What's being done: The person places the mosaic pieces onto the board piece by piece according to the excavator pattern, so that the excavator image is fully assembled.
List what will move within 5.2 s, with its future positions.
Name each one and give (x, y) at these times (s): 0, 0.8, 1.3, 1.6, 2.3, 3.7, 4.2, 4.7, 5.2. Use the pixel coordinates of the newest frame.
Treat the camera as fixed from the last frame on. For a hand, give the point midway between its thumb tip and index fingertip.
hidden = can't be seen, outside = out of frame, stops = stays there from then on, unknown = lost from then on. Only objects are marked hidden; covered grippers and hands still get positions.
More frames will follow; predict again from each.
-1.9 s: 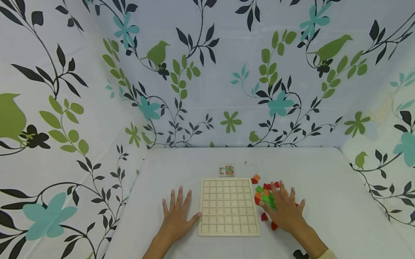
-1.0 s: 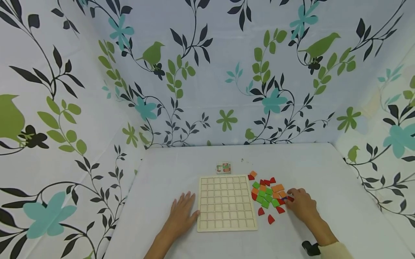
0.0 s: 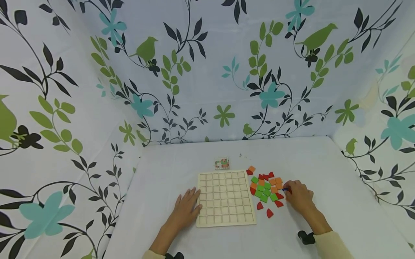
dark blue mosaic piece: (285, 189) (286, 185) (285, 185) (286, 183) (279, 176) (246, 185) stops
right hand: (281, 190) (279, 186) (280, 187) (281, 185) (273, 178) (240, 186) stops

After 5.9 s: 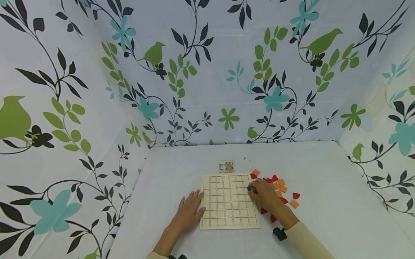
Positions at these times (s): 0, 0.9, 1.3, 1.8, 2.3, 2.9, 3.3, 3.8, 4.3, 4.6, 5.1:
orange square mosaic piece: (283, 189) (283, 189) (283, 189) (283, 190) (283, 189) (272, 187) (260, 190) (251, 195) (248, 196) stops
right hand: (244, 190) (273, 186) (280, 190) (280, 189) (280, 189) (268, 187) (255, 190) (247, 194) (245, 199) stops

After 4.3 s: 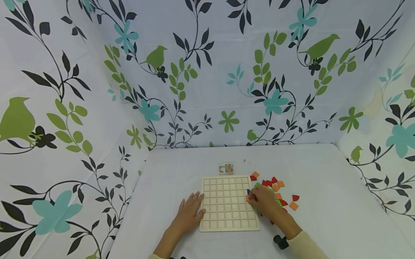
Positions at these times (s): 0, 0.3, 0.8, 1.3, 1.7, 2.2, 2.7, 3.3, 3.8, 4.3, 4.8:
right hand: (245, 200) (244, 201) (244, 201) (244, 200) (255, 188) (260, 184) (260, 183) (257, 181) (257, 179) (258, 180) (259, 182)

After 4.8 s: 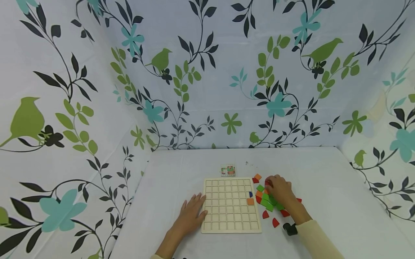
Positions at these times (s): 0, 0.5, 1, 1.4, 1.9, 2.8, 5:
red quarter-circle mosaic piece: (268, 183) (261, 194) (253, 204) (251, 207) stops
right hand: (261, 184) (254, 196) (247, 206) (245, 210) (246, 210) (246, 212) (264, 184)

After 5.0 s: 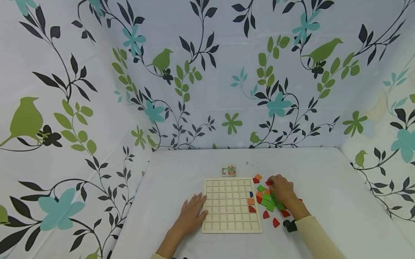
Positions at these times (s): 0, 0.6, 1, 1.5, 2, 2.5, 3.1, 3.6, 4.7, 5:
red quarter-circle mosaic piece: (269, 183) (269, 181) (270, 180) (270, 182) (266, 183) (261, 191) (254, 209) (253, 214) stops
right hand: (265, 184) (262, 181) (262, 182) (264, 182) (260, 184) (255, 191) (247, 210) (247, 217) stops

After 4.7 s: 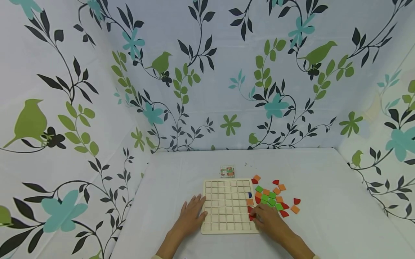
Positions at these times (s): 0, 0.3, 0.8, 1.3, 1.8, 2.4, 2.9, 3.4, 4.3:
red quarter-circle mosaic piece: (255, 181) (255, 181) (255, 181) (255, 181) (254, 181) (255, 179) (255, 177) (246, 181) (241, 188)
right hand: (247, 218) (247, 217) (254, 202) (257, 186) (250, 181) (249, 180) (249, 178) (241, 182) (235, 190)

